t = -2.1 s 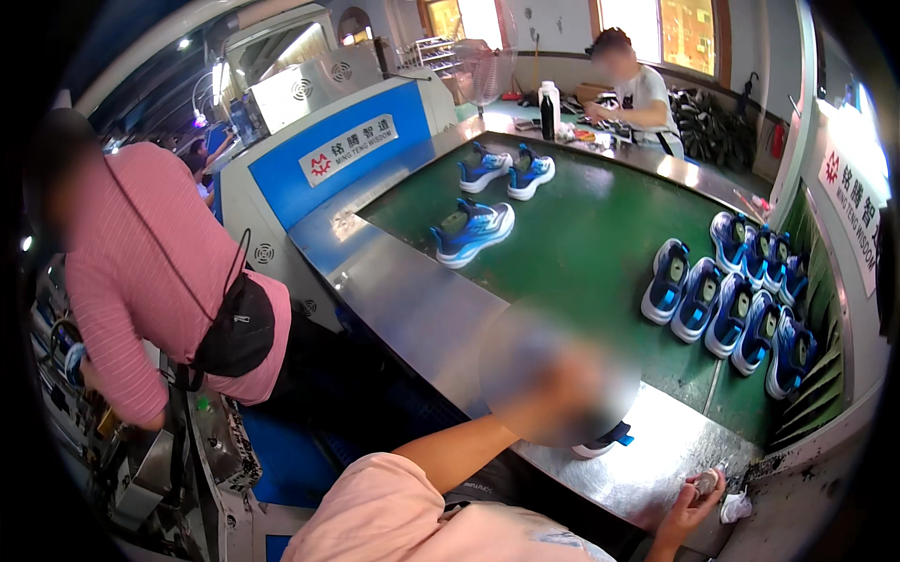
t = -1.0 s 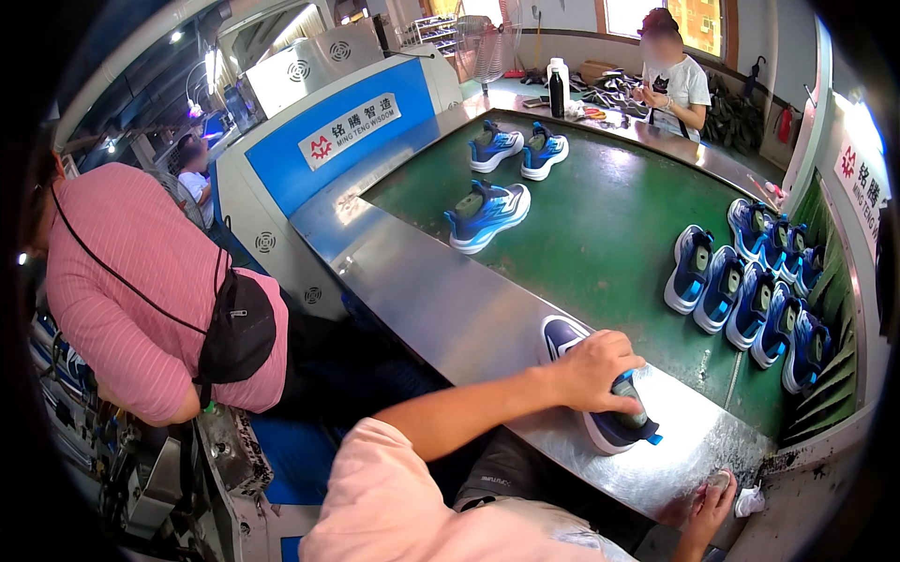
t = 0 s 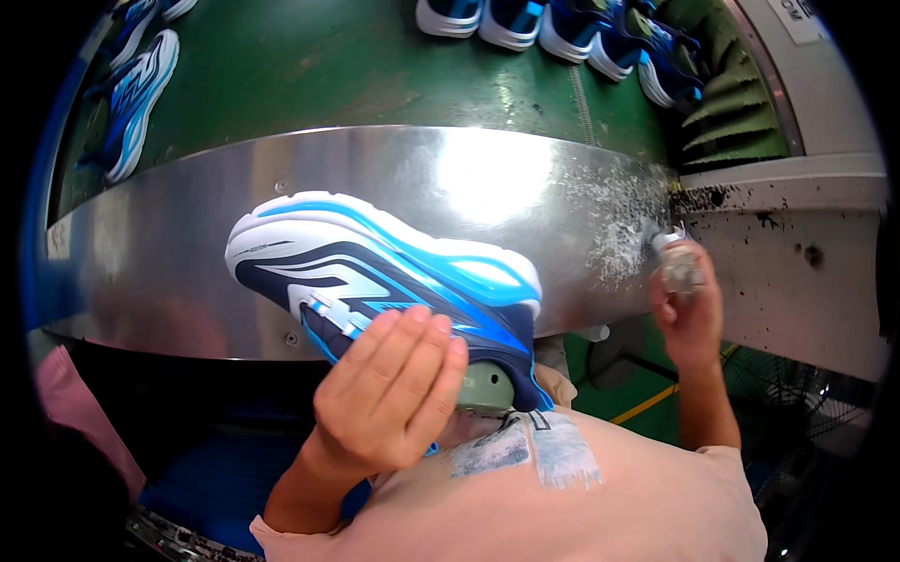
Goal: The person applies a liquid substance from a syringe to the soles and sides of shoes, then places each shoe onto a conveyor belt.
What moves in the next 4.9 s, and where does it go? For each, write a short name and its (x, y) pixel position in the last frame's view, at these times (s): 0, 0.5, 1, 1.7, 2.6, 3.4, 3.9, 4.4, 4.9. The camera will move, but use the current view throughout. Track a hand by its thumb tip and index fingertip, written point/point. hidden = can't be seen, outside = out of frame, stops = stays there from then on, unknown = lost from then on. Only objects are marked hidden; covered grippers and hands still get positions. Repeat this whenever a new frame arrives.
syringe with taped grip: (678, 264) (287, 144) (269, 156) (444, 246) (516, 290) (516, 234) (518, 196) (469, 124) (733, 210)
blue and white sneaker: (394, 295) (462, 268) (491, 270) (391, 286) (284, 330) (237, 286) (287, 248) (382, 249) (596, 257)
left hand: (436, 368)/(445, 347) (468, 360)/(475, 337) (498, 370)/(500, 340) (414, 357)/(423, 338) (349, 374)/(312, 316) (348, 206)/(345, 123) (413, 94)/(369, 89) (452, 211)/(468, 181) (702, 256)/(716, 257)
right hand: (714, 271)/(666, 238) outside/(253, 131) outside/(237, 131) (609, 201)/(438, 235) (658, 263)/(504, 285) (596, 258)/(478, 224) (570, 242)/(495, 192) (500, 86)/(466, 106) (772, 194)/(731, 209)

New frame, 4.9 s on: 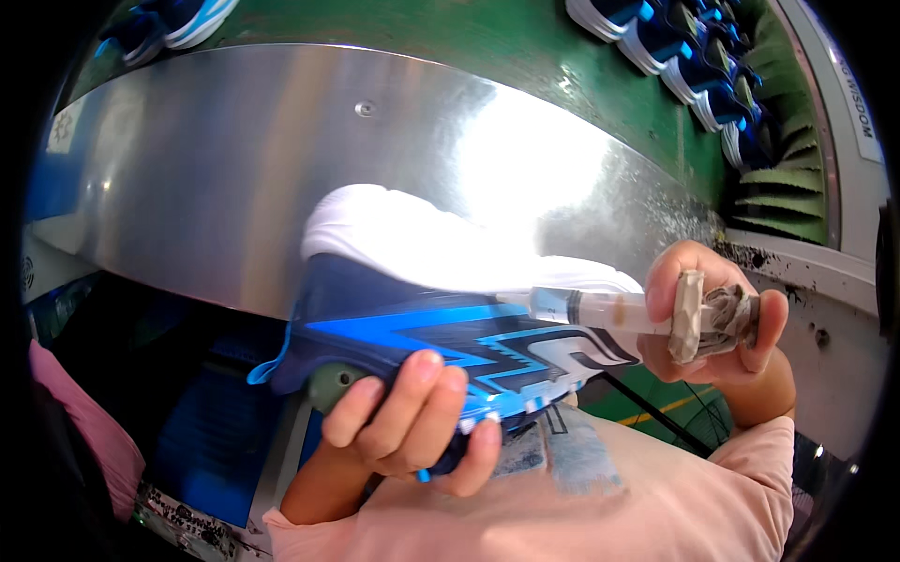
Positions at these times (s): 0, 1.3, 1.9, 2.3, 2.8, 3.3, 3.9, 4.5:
blue and white sneaker: (450, 316) (428, 460) (195, 40) outside outside stops

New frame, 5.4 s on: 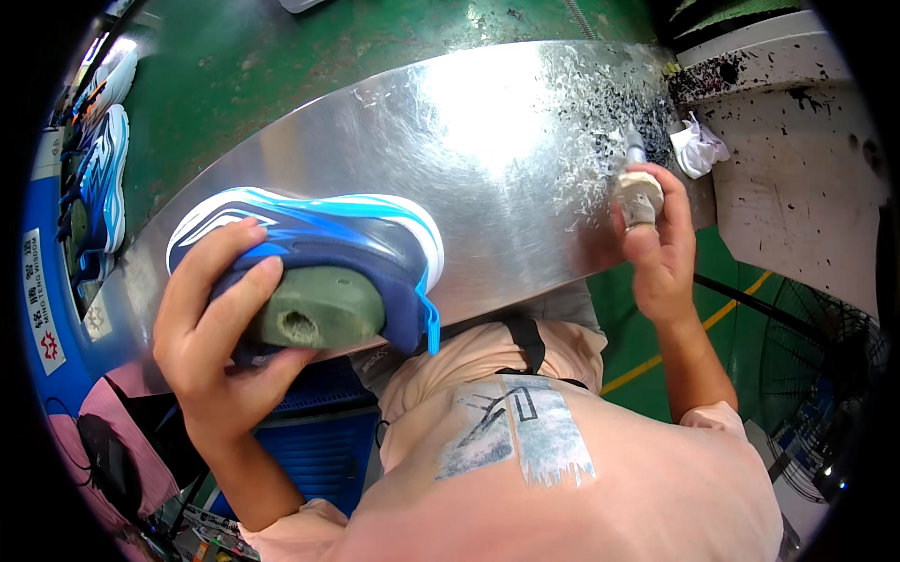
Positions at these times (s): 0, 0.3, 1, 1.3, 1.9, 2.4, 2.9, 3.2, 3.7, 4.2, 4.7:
syringe with taped grip: (637, 190) (407, 146) (343, 184) (323, 202) (345, 168) (336, 183) (341, 178) (537, 122) (604, 215) (167, 239) (151, 244)
blue and white sneaker: (312, 267) (304, 292) (302, 296) (300, 299) (303, 285) (291, 283) (286, 285) (284, 286) (303, 293) (399, 257) (433, 254)
left hand: (304, 336)/(275, 261) (304, 368)/(274, 331) (300, 355)/(273, 330) (299, 360)/(276, 335) (279, 346)/(257, 289) (263, 341)/(238, 276) (261, 344)/(231, 287) (265, 350)/(235, 296) (310, 366)/(295, 342) (422, 391)/(427, 377) (430, 419)/(433, 399)
right hand: (636, 229)/(634, 158) (396, 226)/(383, 118) (368, 229)/(319, 163) (367, 239)/(311, 181) (358, 218)/(319, 150) (349, 207)/(300, 170) (340, 205)/(301, 150) (533, 168)/(518, 91) (681, 283)/(596, 195) (103, 78)/(141, 238) (75, 123)/(135, 258)

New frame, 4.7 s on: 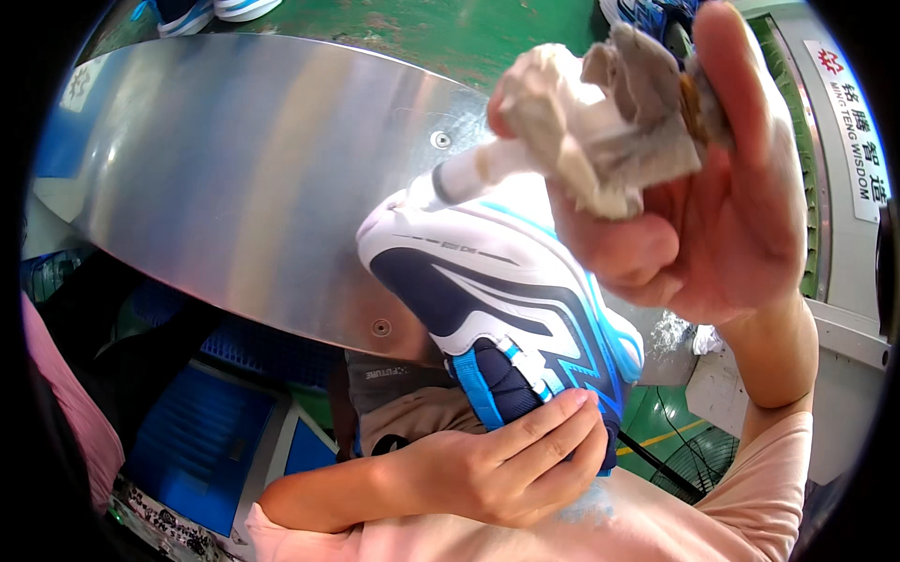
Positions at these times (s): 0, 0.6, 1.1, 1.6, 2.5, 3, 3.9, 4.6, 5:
syringe with taped grip: (562, 140) (551, 375) (601, 402) (628, 385) (612, 370) (601, 380) (605, 288) (649, 399) (642, 386)
blue and white sneaker: (506, 309) (368, 304) (352, 289) (389, 297) (495, 270) (505, 292) (421, 316) (375, 332) (407, 290)
left hand: (571, 450)/(586, 434) (396, 445)/(419, 447) (371, 399)/(399, 400) (376, 412)/(453, 376) (410, 324)/(489, 169) (508, 282)/(522, 169) (456, 402)/(483, 414) (360, 400)/(343, 397) (363, 348)/(329, 296)
right hand: outside/(477, 91) (773, 438)/(555, 337) (733, 433)/(577, 385) (727, 407)/(604, 373) (673, 399)/(575, 334) (632, 437)/(576, 353) (710, 220)/(565, 278) (743, 433)/(635, 393) (709, 421)/(612, 373)

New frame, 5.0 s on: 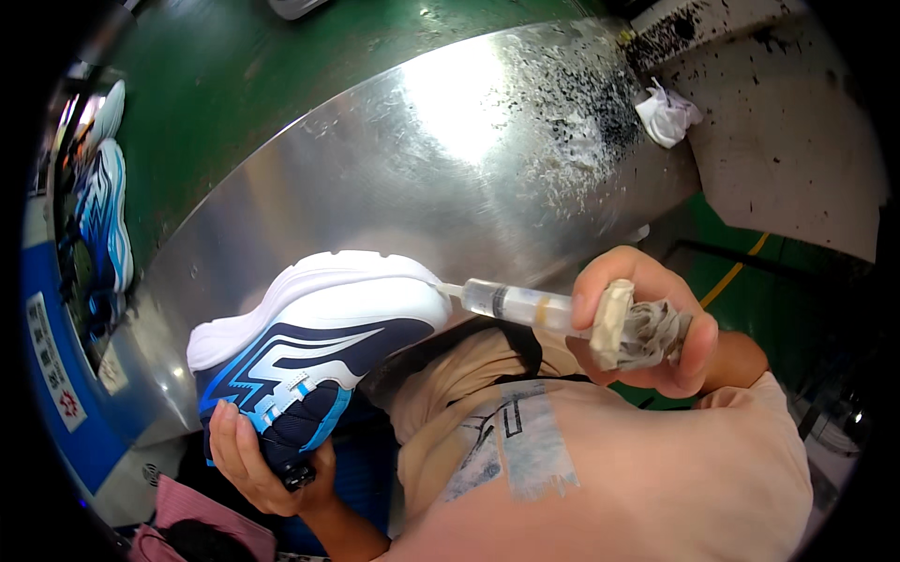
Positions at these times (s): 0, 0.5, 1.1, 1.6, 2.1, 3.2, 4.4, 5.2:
syringe with taped grip: (577, 316) (495, 312) (557, 176) (488, 167) (568, 188) (680, 207) (319, 430) (651, 448)
blue and white sneaker: (309, 351) (282, 271) (191, 58) (270, 45) stops
blue and white sneaker: (107, 232) (107, 232) (107, 232) (107, 232) (107, 232) (107, 232) (456, 407) (440, 432)
left hand: (306, 410)/(235, 412) (246, 344)/(192, 258) (173, 67)/(142, 70) (250, 114)/(228, 102) (208, 287)/(185, 292) (353, 434)/(229, 371) (604, 438)/(609, 423) (512, 473)/(517, 466)
right hand: (737, 328)/(548, 302) (579, 425)/(475, 287) (535, 222)/(550, 157) (476, 166)/(475, 130) (560, 211)/(563, 168) (696, 220)/(664, 191) (126, 417)/(270, 415) unknown

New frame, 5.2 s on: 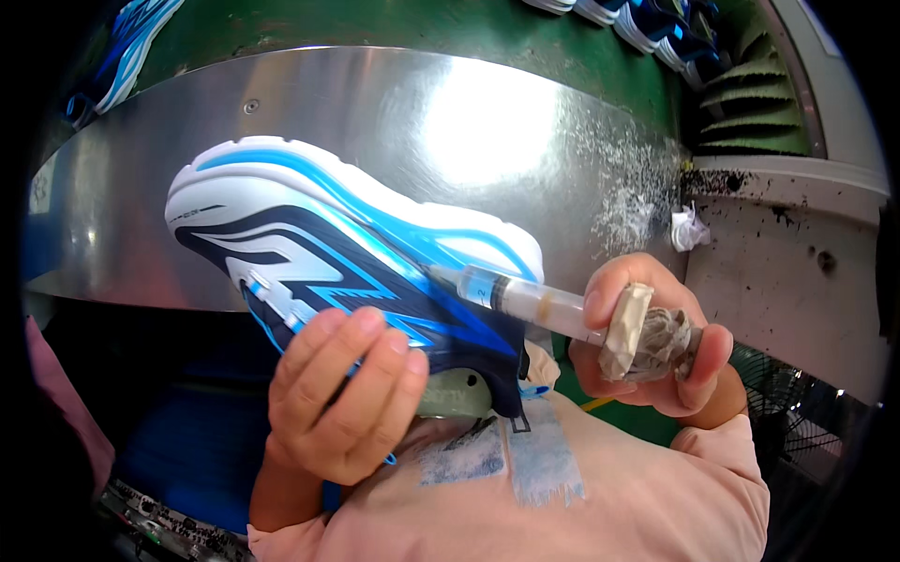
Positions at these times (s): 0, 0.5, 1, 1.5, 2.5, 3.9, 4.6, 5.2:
syringe with taped grip: (579, 316) (580, 309) (495, 272) (465, 291) (319, 120) (518, 263) (420, 259) (509, 214)
blue and white sneaker: (366, 274) (294, 279) (226, 219) (238, 239) (304, 232) (232, 274) (213, 188) outside
left hand: (399, 377)/(413, 361) (379, 390)/(338, 330) (270, 255)/(270, 139) (307, 177)/(258, 184) (280, 259)/(267, 224) (245, 304)/(189, 265) (205, 182)/(217, 106) outside
right hand: (765, 330)/(550, 295) (709, 309)/(561, 300) (591, 287)/(458, 257) (544, 355)/(430, 254) (361, 73)/(337, 125) (620, 277)/(498, 263) (438, 346)/(409, 256) (478, 241)/(505, 202)

